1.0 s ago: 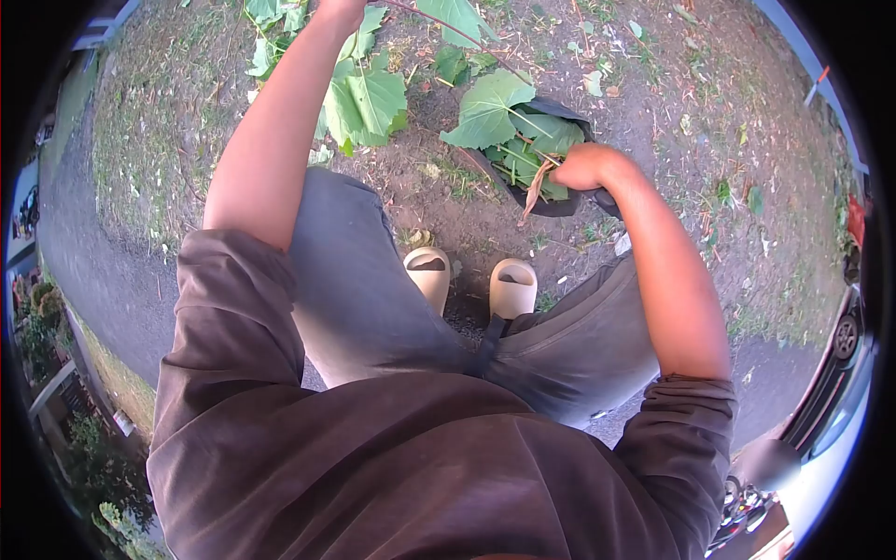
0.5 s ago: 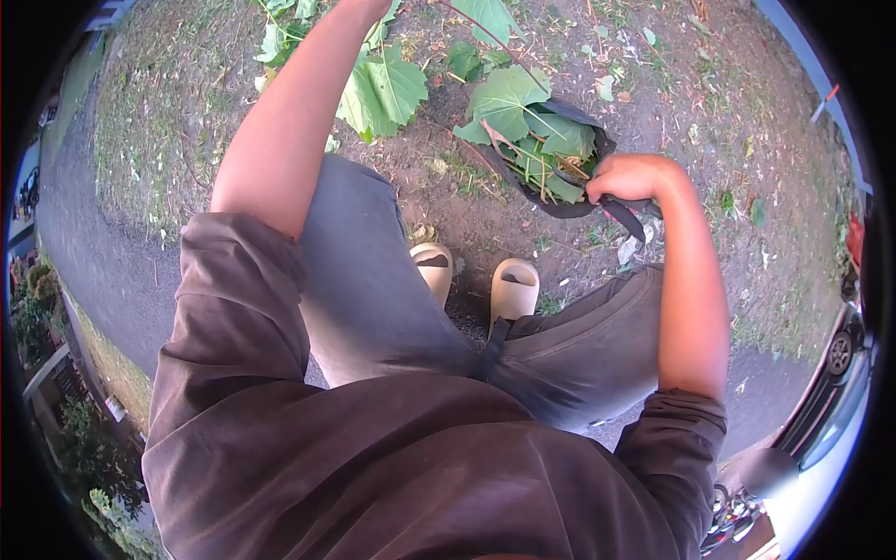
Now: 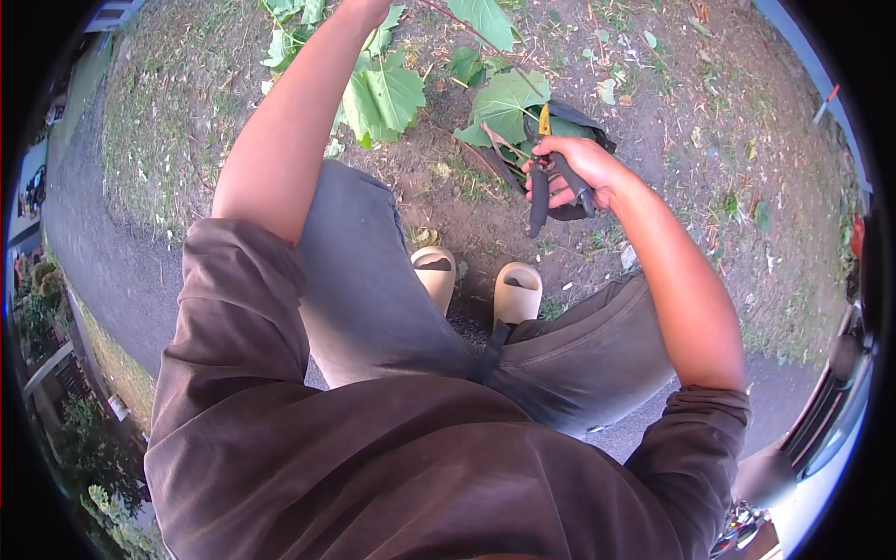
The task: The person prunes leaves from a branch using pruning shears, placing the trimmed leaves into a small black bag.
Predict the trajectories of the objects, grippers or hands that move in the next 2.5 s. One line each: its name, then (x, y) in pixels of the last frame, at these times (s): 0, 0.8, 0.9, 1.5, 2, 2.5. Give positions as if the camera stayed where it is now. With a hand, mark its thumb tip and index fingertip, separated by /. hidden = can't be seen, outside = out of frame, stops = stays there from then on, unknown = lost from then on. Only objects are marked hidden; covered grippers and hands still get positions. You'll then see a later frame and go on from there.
pruning shears: (552, 171) (611, 213) (616, 213) (581, 195) (587, 187) (580, 183)
thin leafy branch: (469, 25) (472, 20) (468, 25) (476, 41) (466, 43) (495, 63)
large green leaf: (503, 106) (531, 145) (532, 144) (538, 138) stops
left hand: outside outside outside outside outside outside/(481, 16)
right hand: (535, 148)/(529, 165) (585, 188)/(600, 203) (592, 187)/(604, 201) (564, 172)/(571, 185) (559, 160)/(566, 175) (571, 187)/(572, 199)

